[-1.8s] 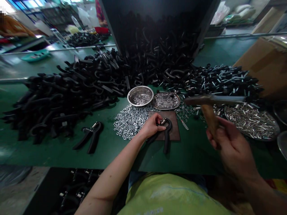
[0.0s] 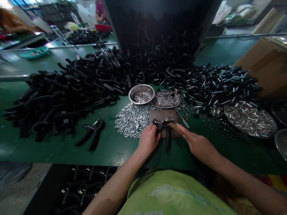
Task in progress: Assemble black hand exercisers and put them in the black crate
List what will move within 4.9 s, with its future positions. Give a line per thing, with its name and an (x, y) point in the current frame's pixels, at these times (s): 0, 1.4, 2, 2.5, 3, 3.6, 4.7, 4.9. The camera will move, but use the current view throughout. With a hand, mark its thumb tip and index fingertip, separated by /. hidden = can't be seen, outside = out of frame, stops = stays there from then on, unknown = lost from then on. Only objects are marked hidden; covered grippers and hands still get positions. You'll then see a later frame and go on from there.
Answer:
wooden-handled hammer: (173, 126) (211, 135) stops
black hand exerciser: (166, 133) (97, 131) (92, 131) stops
black slotted exerciser handle: hidden hidden (174, 71) (168, 132) (132, 126) (138, 127) (148, 135) (150, 139)
metal coil spring: hidden hidden hidden hidden hidden (183, 124) (167, 134) (168, 133)
left hand: (159, 134)/(159, 133) (91, 130)/(86, 131) (85, 128)/(82, 126) (171, 139)/(170, 131) (138, 130)/(136, 128) (135, 129)/(138, 127) (163, 138)/(158, 134) (162, 137)/(158, 133)
right hand: (187, 138)/(180, 125) (178, 83)/(176, 82) (172, 75)/(172, 68) (175, 130)/(169, 124) (197, 107)/(196, 107) (181, 125)/(182, 121) (166, 136)/(164, 133) (166, 137)/(165, 133)

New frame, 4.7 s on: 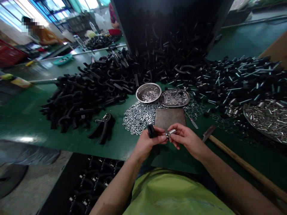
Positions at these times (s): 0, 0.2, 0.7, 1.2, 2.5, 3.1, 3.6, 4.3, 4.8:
black slotted exerciser handle: (152, 133) (153, 137) (154, 134) (168, 139) (169, 136) (169, 140) (172, 133) (173, 136) (161, 136)
metal coil spring: (171, 133) (172, 132) (178, 128) (181, 129) (179, 128) (178, 130) (176, 122) (180, 126) (158, 121)
left hand: (167, 137)/(163, 132) (165, 136)/(162, 132) (168, 138)/(165, 133) (178, 136)/(175, 135) (183, 138)/(181, 134) (179, 140)/(174, 140) (171, 123)/(177, 133) (177, 130)/(176, 136) (159, 122)/(162, 127)
right hand: (169, 135)/(169, 132) (170, 136)/(169, 132) (176, 133)/(174, 129) (180, 132)/(176, 129) (178, 131)/(174, 128) (193, 113)/(193, 115) (182, 119)/(181, 121) (185, 122)/(184, 123) (200, 116)/(197, 112)

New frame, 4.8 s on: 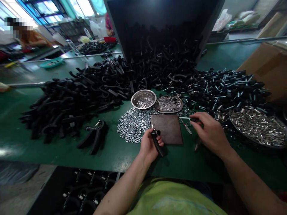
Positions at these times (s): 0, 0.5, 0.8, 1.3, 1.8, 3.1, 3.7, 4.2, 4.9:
black slotted exerciser handle: (157, 143) (159, 142) (158, 142) (157, 136) (161, 134) (163, 135) (164, 136) (158, 131) (159, 138)
metal coil spring: (153, 128) (157, 127) (156, 127) (156, 125) (163, 125) hidden (169, 126) (166, 126) (161, 122)
adjustment screw with black knob: (189, 119) (166, 137) (166, 137) (164, 135) hidden hidden hidden hidden (154, 129)
left hand: (154, 128)/(157, 134) (161, 132)/(162, 137) (158, 131)/(159, 136) (161, 131)/(160, 131) (168, 140)/(160, 130) (167, 141)/(161, 131) (168, 142)/(164, 127) (166, 135)/(159, 124) (151, 125)/(161, 127)
right hand: (193, 122)/(190, 119) (168, 134)/(165, 135) (168, 136)/(164, 134) (165, 135)/(165, 132) (158, 112)/(158, 114) (162, 127)/(163, 129) (170, 109)/(170, 111) (171, 106)/(170, 106) (165, 130)/(166, 129)

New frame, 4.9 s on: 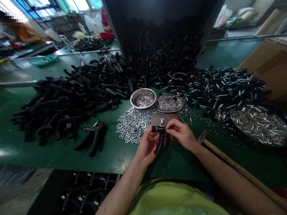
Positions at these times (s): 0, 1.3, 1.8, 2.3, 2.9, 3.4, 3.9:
wooden-handled hammer: (216, 150) (207, 143) (200, 132) (181, 136) (217, 144) stops
black slotted exerciser handle: (161, 139) (165, 138) (165, 138) (165, 138) (180, 139) (178, 147) (175, 151)
metal coil spring: (162, 122) (173, 131) (173, 130) (179, 130) (189, 129) (182, 128) (174, 126)
adjustment screw with black knob: (155, 129) (168, 142) (168, 142) (168, 142) hidden hidden hidden
black hooked exerciser handle: hidden hidden hidden hidden hidden (108, 105) (153, 133)
left hand: (152, 125)/(162, 128) (171, 146)/(165, 133) (171, 147)/(165, 134) (171, 147)/(165, 134) (184, 150)/(176, 133) (110, 104)/(106, 103) (169, 142)/(158, 131)
right hand: (167, 130)/(167, 130) (199, 146)/(201, 141) (199, 144)/(191, 132) (192, 143)/(183, 133) (185, 140)/(182, 129) (177, 135)/(175, 134) (179, 133)/(172, 134)

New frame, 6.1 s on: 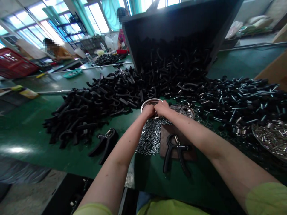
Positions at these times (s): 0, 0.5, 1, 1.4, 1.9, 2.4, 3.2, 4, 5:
wooden-handled hammer: (240, 168) (240, 168) (240, 168) (240, 168) (240, 168) (240, 168) (192, 140) (190, 154) hidden
black slotted exerciser handle: (182, 156) (182, 156) (182, 156) (182, 156) (182, 157) (181, 157) (182, 157) (180, 158) (170, 152)
adjustment screw with black knob: (187, 148) (187, 148) (187, 148) (187, 148) (186, 148) (186, 148) (187, 148) hidden (167, 143)
black hooked exerciser handle: (168, 152) (168, 152) (168, 152) (168, 152) (167, 152) (167, 161) (170, 140) (168, 146) (184, 155)
left hand: (156, 112)/(154, 110) (156, 111)/(155, 108) (154, 116)/(154, 115) (157, 114)/(158, 113) (168, 140)/(167, 140) (175, 145)/(177, 144) (172, 154)/(178, 146) (170, 155)/(170, 142) (171, 123)/(172, 122)

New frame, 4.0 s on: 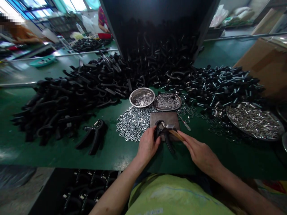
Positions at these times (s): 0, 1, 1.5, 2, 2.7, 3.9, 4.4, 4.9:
wooden-handled hammer: (175, 133) hidden hidden (204, 125) stops
black slotted exerciser handle: (168, 140) (159, 136) (159, 136) (159, 136) (159, 136) (159, 142) stops
black hooked exerciser handle: (157, 131) (171, 137) stops
left hand: (158, 137)/(158, 127) (160, 109)/(160, 109) (160, 104)/(161, 104) (160, 105)/(162, 103) (160, 104)/(162, 104) (167, 128)/(166, 128) stops
right hand: (186, 143)/(177, 132) (168, 105)/(167, 107) (170, 103)/(168, 101) (169, 117)/(169, 118) (167, 119)/(166, 119) stops

